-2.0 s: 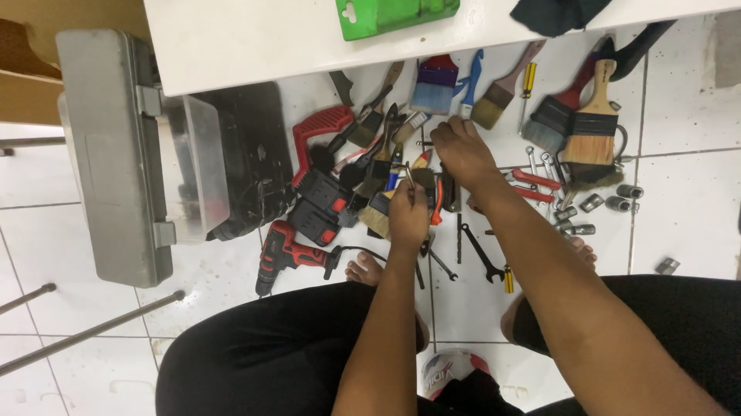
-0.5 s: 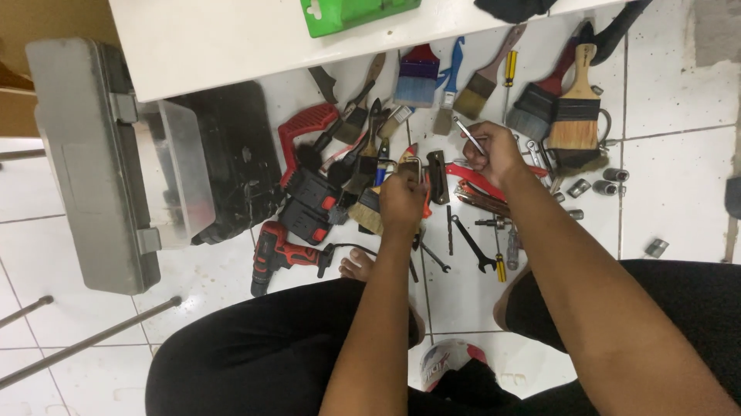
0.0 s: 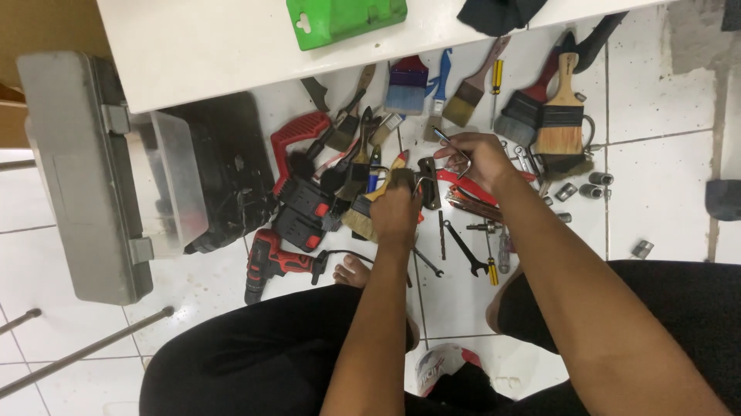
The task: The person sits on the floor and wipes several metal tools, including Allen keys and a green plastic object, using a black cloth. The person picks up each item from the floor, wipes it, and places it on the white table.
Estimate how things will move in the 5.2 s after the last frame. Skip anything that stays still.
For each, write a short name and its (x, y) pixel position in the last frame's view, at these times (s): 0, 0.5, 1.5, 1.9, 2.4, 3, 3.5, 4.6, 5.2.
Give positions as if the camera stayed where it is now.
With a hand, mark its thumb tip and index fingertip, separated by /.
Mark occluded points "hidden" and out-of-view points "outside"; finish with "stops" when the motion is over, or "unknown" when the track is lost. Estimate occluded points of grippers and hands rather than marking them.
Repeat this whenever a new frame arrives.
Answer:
large silver Allen key: (453, 147) (437, 138) (396, 141) (363, 135) (392, 178) (415, 218) (391, 205) hidden (431, 203)
thinner silver Allen key: (420, 185) (425, 215) stops
black cloth: (500, 14) (500, 14) (500, 14) outside (466, 221) (473, 282) (462, 356) (479, 364) outside
left hand: (421, 197)/(408, 197) (439, 160)/(436, 155) (351, 158)/(363, 153) (323, 156)/(339, 151) (423, 172)/(427, 166) (457, 193)/(459, 193) (346, 263)/(339, 234) (429, 277)/(426, 263) (325, 256)/(363, 245)
right hand: (450, 142)/(441, 142) (433, 138)/(428, 139) (482, 103)/(451, 82) (549, 13)/outside (450, 206)/(487, 147) (462, 231)/(455, 184) (444, 276)/(422, 234) (457, 285)/(440, 229) (504, 313)/(502, 247)

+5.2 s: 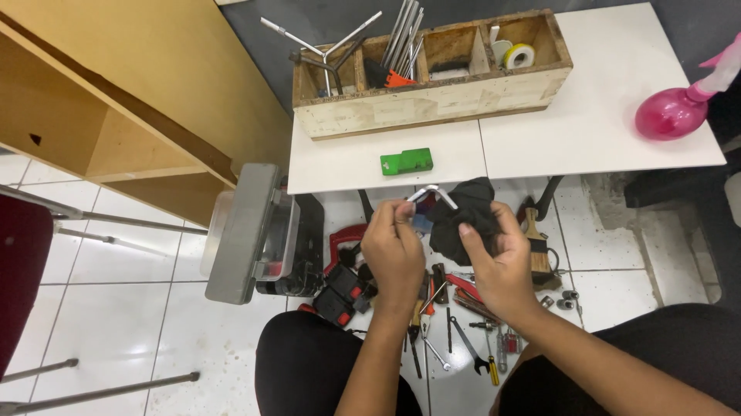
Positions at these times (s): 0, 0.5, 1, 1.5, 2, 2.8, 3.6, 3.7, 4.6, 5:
large silver Allen key: (438, 192) (445, 207) (429, 186) (449, 204) (439, 185) (456, 197) (449, 203) (447, 204) (417, 211) (439, 214)
black cloth: (465, 218) (465, 200) (471, 202) (475, 199) (487, 183) (477, 192) (468, 205) (469, 206) (447, 241) (457, 228)
left hand: (407, 201)/(414, 215) (432, 208)/(434, 226) (409, 200)/(416, 221) (443, 213)/(436, 232) (416, 204)/(422, 227) (447, 215)/(447, 238) (445, 232)/(454, 228) (433, 219)/(431, 194) (390, 197)/(396, 198) (437, 212)/(438, 213)
right hand: (460, 230)/(459, 212) (461, 214)/(458, 191) (468, 222)/(470, 198) (471, 216)/(469, 200) (489, 193)/(484, 172) (489, 187)/(478, 176) (461, 218)/(460, 196) (459, 219)/(458, 198) (438, 250)/(430, 236) (443, 225)/(436, 220)

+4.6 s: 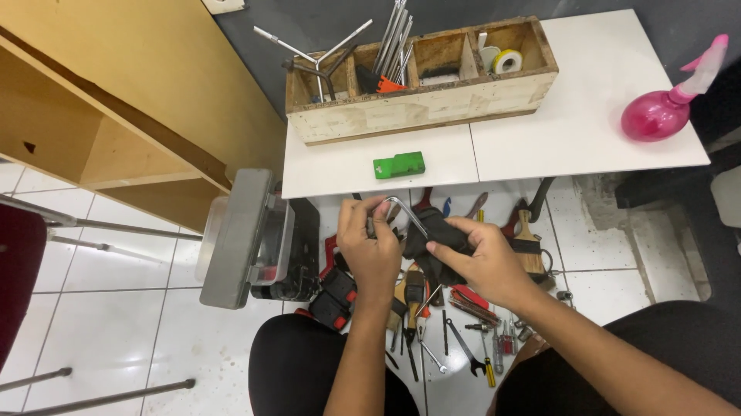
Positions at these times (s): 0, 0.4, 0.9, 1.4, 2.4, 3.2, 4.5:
large silver Allen key: (409, 214) (430, 216) (372, 215) (369, 217) (448, 200) (481, 182) (488, 208)
black cloth: (438, 243) (447, 230) (435, 245) (483, 154) (484, 161) stops
green plastic Allen key holder: (398, 165) (398, 165) (398, 165) (398, 165) (393, 168) (445, 205) (425, 227)
left hand: (382, 200)/(388, 202) (428, 215)/(429, 215) (340, 200)/(344, 201) (343, 200)/(345, 202) (402, 181)/(384, 150) (450, 235)/(449, 157) (421, 243)/(445, 210)
right hand: (429, 252)/(422, 238) (434, 228)/(427, 222) (432, 259)/(422, 249) (483, 177)/(499, 142) (446, 215)/(432, 224) (453, 205)/(442, 201) (476, 212)/(475, 200)

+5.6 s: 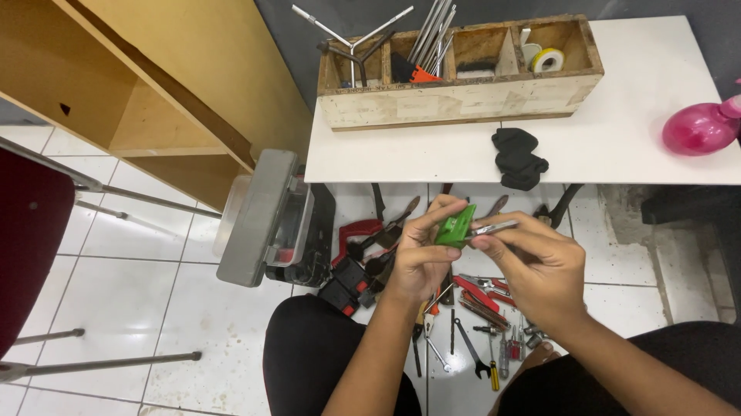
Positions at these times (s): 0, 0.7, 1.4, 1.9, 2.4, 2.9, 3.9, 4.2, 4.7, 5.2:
large silver Allen key: (496, 228) (505, 239) (511, 222) (492, 234) (489, 245) (476, 247) (472, 241) (472, 239) (472, 235) (406, 215)
green plastic Allen key holder: (456, 226) (464, 234) (462, 231) (464, 231) (466, 243) (462, 251) (459, 232) (458, 234) (457, 222) (428, 213)
left hand: (460, 252)/(462, 202) (463, 260)/(471, 215) (462, 259)/(465, 212) (452, 252)/(465, 214) (471, 283)/(479, 216) (481, 276)/(481, 228) (471, 263)/(474, 211) (465, 264)/(474, 218) (475, 253)/(480, 205) (419, 223)/(452, 177)
right hand: (475, 232)/(472, 236) (516, 238)/(519, 237) (526, 224)/(538, 213) (492, 248)/(473, 247) (485, 255)/(478, 280) (476, 259)/(468, 286) (482, 246)/(486, 287) (483, 243)/(491, 289) (481, 245)/(487, 293) (448, 261)/(444, 239)

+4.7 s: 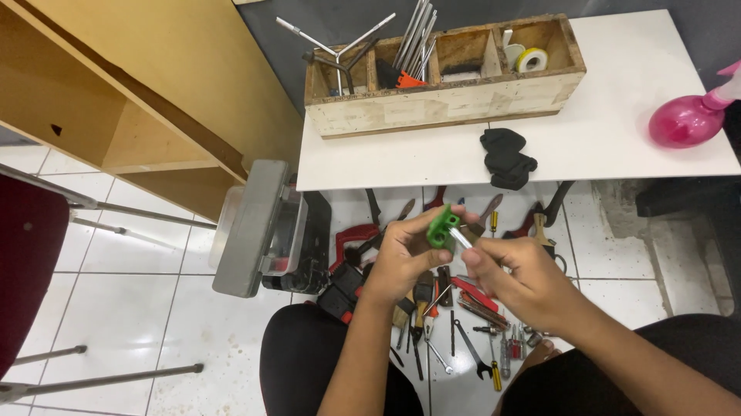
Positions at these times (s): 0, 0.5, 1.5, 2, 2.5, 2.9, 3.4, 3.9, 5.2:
large silver Allen key: (461, 238) (392, 221) (436, 219) (423, 174) (413, 159) (401, 154) (403, 149) hidden hidden
thinner silver Allen key: (438, 299) (438, 299) (438, 299) (438, 299) (438, 299) (438, 299) (438, 299) (435, 294) (455, 242)
green plastic Allen key holder: (442, 226) (419, 218) (438, 215) (432, 169) (403, 160) (394, 156) stops
left hand: (463, 256)/(468, 208) (406, 228)/(438, 181) (439, 229)/(436, 192) (427, 179)/(430, 148) (403, 162)/(379, 150) (396, 156)/(373, 148) (395, 156)/(369, 143) (440, 193)/(445, 189) (458, 242)/(461, 243)
right hand: (469, 248)/(478, 295) (438, 264)/(434, 243) (450, 235)/(437, 234) (444, 254)/(444, 224) (468, 263)/(478, 257) (467, 252)/(478, 243) (471, 250)/(487, 248) (452, 275)/(452, 281) (459, 260)/(451, 261)

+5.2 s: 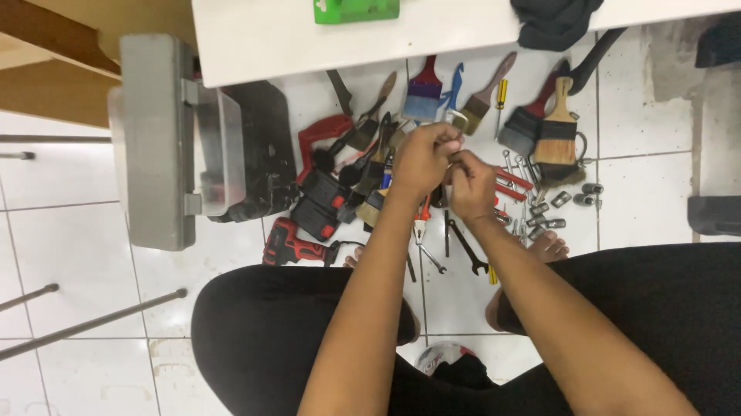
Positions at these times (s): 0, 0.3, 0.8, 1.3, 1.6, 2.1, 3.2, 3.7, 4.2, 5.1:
thinner silver Allen key: (450, 136) (451, 109) (397, 119) (430, 79) (470, 110) (481, 91) hidden (420, 127) (421, 133) (423, 143)
black cloth: (555, 22) (555, 22) (542, 16) (466, 177) (530, 234) (526, 285) (459, 236) (451, 220) (465, 203) (463, 228)
left hand: (457, 143)/(460, 144) (450, 106)/(463, 110) (384, 130)/(396, 88) (417, 116)/(437, 93) (449, 147)/(453, 128) (457, 155)/(479, 175) (427, 161)/(459, 158) (400, 124)/(406, 115) (417, 130)/(433, 117) (386, 125)/(401, 120)
right hand: (457, 165)/(447, 166) (562, 43)/(555, 35) (530, 27)/outside (488, 111)/(474, 94) (471, 130)/(472, 124) (510, 148)/(467, 102) (441, 179)/(454, 186) (437, 178)/(461, 194) (442, 175)/(457, 185) (451, 197)/(460, 219)

